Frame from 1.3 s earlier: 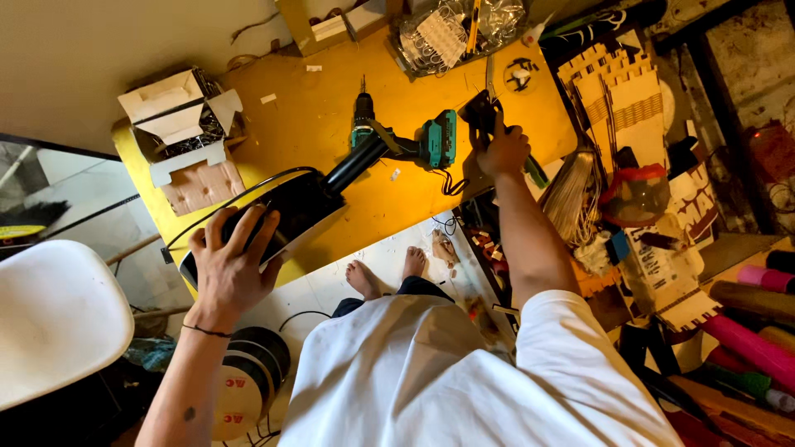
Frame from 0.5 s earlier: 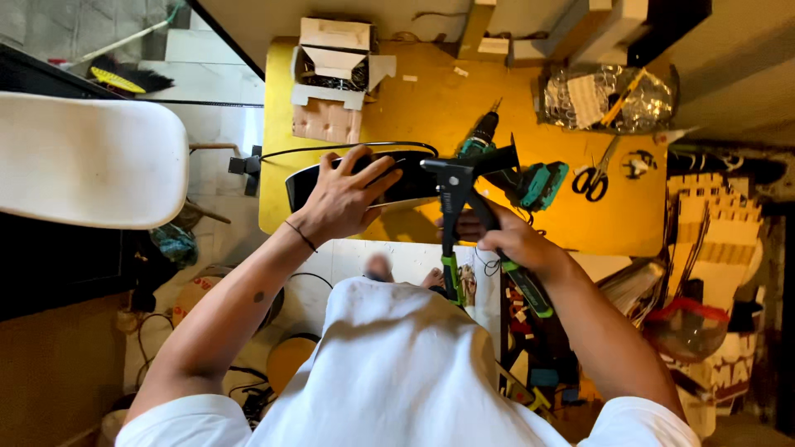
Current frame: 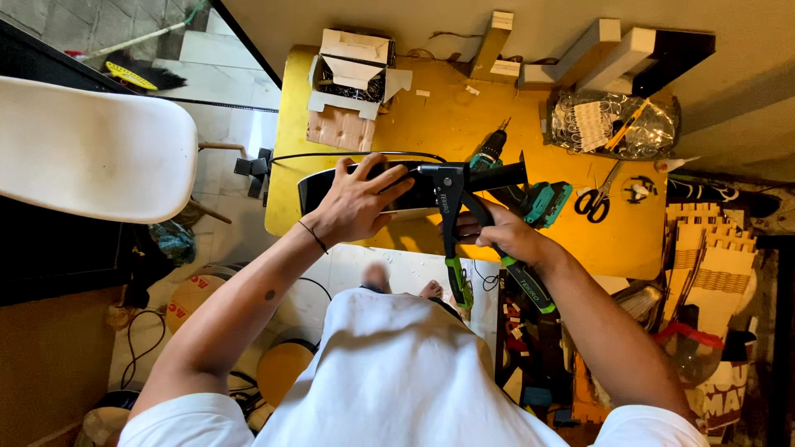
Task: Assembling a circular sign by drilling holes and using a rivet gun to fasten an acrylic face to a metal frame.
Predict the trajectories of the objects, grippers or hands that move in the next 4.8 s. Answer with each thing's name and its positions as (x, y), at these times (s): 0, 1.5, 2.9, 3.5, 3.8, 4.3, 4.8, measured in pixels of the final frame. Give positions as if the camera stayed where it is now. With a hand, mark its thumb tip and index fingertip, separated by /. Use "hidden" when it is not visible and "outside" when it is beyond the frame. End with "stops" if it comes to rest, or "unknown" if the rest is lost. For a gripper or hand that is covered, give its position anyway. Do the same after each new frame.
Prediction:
black rivet gun with green handles: (475, 226) (456, 232) (454, 232) (474, 220) (464, 228) (462, 231) (468, 226)
right hand: (478, 248)/(451, 198) (427, 227)/(438, 231) (426, 224)/(433, 227) (460, 221)/(458, 215) (439, 230)/(440, 221) (437, 224)/(437, 222) (439, 221)/(441, 225)

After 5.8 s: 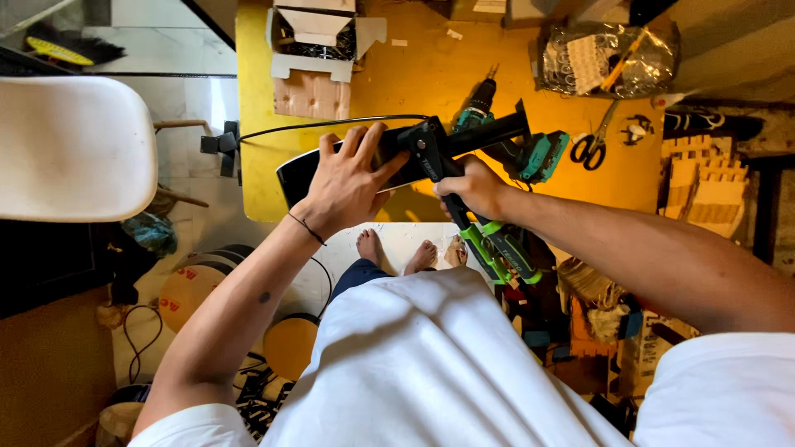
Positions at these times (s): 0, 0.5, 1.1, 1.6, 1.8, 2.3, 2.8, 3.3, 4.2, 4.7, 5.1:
round black sign with mounting bracket and cable: (360, 165) (363, 165) (386, 161) (383, 162) (380, 164) (375, 165) (364, 167) (369, 165) (374, 165) (371, 169) (366, 171)
black rivet gun with green handles: (463, 196) (539, 181) (591, 174) (576, 172) (584, 175) stops
left hand: (388, 192)/(402, 159) (382, 194)/(400, 159) (384, 195)/(399, 147) (380, 195)/(376, 125) (379, 198)/(370, 124) (374, 200)/(351, 119) (371, 200)/(349, 119) (363, 203)/(346, 120) (379, 198)/(358, 125) stops
right hand: (434, 191)/(438, 195) (515, 190)/(504, 165) (569, 155)/(608, 160) (564, 164)/(598, 156) (539, 173)/(545, 157) (396, 186)/(404, 140) (371, 196)/(392, 147) (376, 205)/(385, 163) (397, 130)/(398, 129) (388, 148)/(382, 144) (385, 152)/(389, 153)

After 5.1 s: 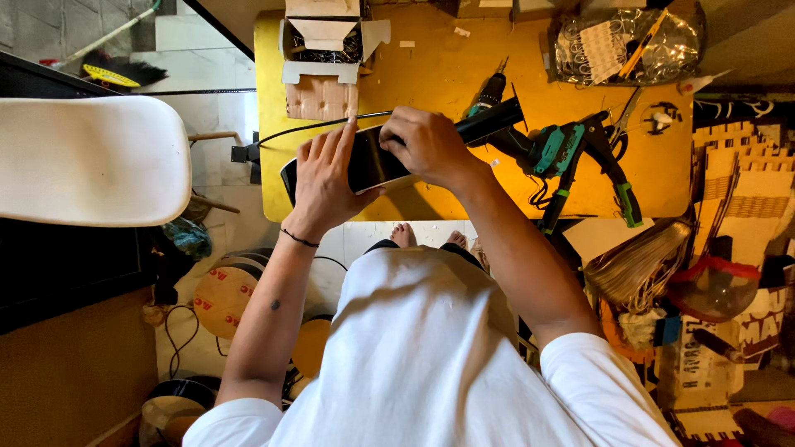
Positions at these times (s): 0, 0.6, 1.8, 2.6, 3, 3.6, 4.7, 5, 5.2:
teal and black cordless drill: (517, 138) (517, 138) (540, 102) (570, 177) (514, 171) (502, 158) stops
left hand: (384, 192)/(353, 118) (381, 193)/(379, 136) (379, 187)/(390, 156) (381, 186)/(397, 152) (381, 188)/(397, 163) stops
right hand: (383, 142)/(387, 143) (473, 172)/(473, 179) (535, 119)/(541, 77) (558, 210)/(554, 156) (510, 197)/(496, 169) (498, 181)/(476, 159) (491, 179)/(469, 156) stops

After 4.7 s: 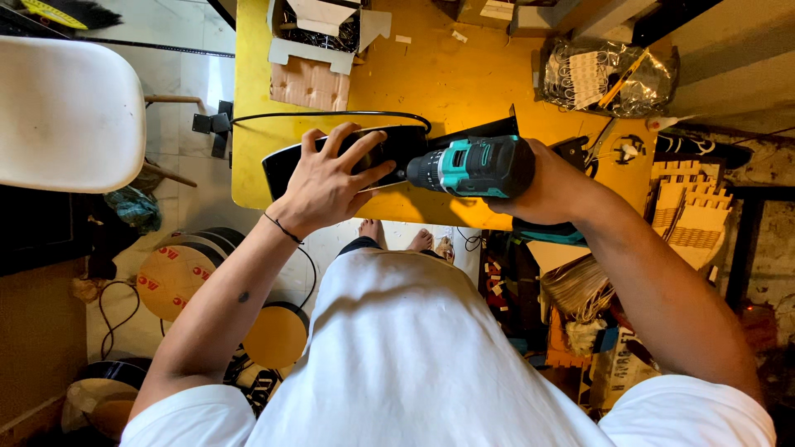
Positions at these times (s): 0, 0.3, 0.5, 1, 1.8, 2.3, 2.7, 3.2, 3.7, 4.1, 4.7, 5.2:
right hand: (488, 197)/(468, 171) (486, 193)/(472, 173) (485, 198)/(472, 175) (487, 196)/(473, 171) (483, 189)/(485, 186) (483, 188)/(482, 183) (482, 186)/(483, 179) (487, 185)/(481, 181) (488, 187)/(482, 183) (490, 188)/(480, 182) (494, 187)/(480, 180) (496, 185)/(475, 176)

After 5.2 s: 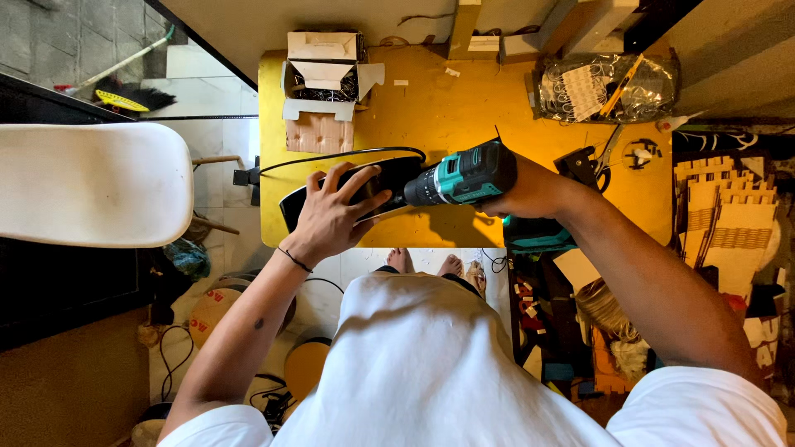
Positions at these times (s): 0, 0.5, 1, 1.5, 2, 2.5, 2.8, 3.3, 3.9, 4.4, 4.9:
round black sign with mounting bracket and cable: (355, 192) (353, 194) (360, 194) (354, 196) (337, 195) (308, 199) (308, 196) (288, 188) (306, 190) (340, 200) (349, 200)
teal and black cordless drill: (482, 184) (477, 186) (600, 159) (514, 145) (503, 149) (505, 164) stops
small metal rivet: hidden hidden hidden hidden hidden hidden hidden hidden (307, 75) (413, 156) (404, 194)
left hand: (377, 217)/(389, 198) (377, 216)/(393, 196) (372, 217)/(392, 198) (372, 222)/(369, 179) (359, 205)/(352, 205) (347, 204)/(348, 180) (355, 209)/(348, 185) (322, 190)/(332, 183) (357, 206)/(352, 180) (378, 226)/(372, 177) (379, 223)/(381, 186)
right hand: (477, 203)/(457, 196) (471, 210)/(464, 207) (576, 178)/(591, 137) (501, 154)/(518, 120) (486, 147)/(500, 127) (538, 29)/(549, 14) (327, 93)/(320, 86) (319, 91)/(321, 92) (309, 67)/(308, 72) (421, 146)/(417, 147) (416, 185)/(410, 187)

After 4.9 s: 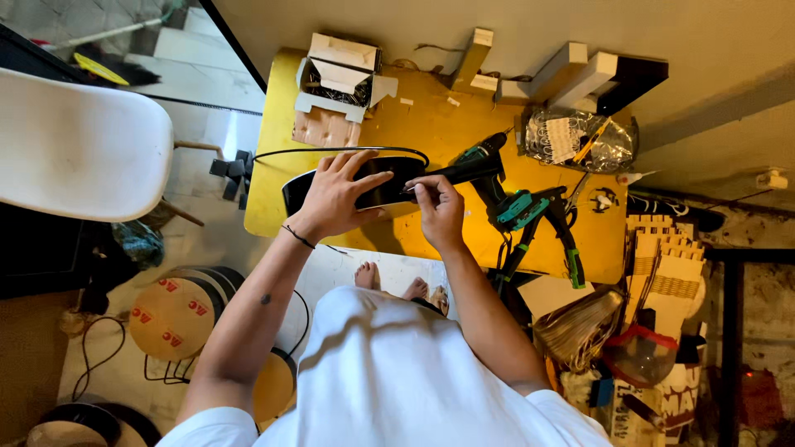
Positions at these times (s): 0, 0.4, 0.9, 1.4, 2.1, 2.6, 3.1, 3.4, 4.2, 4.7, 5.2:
round black sign with mounting bracket and cable: (356, 186) (357, 188) (357, 188) (357, 186) (375, 189) (363, 188) stops
black rivet gun with green handles: (548, 230) (548, 230) (548, 230) (548, 230) (556, 234) (576, 239) (492, 250) (507, 285) (476, 253) (475, 233) (475, 230)
left hand: (380, 213)/(389, 178) (378, 213)/(389, 184) (376, 212)/(394, 193) (378, 212)/(395, 189) (386, 211)/(403, 194) stops
right hand: (421, 182)/(415, 183) (416, 183)/(409, 186) (418, 189)/(410, 169) (397, 220)/(397, 197) (522, 239)/(569, 222) (568, 236)/(589, 218) (502, 284)/(476, 231) (515, 302)/(486, 260) (487, 282)/(474, 268) (469, 242)/(455, 213) (467, 239)/(453, 214)

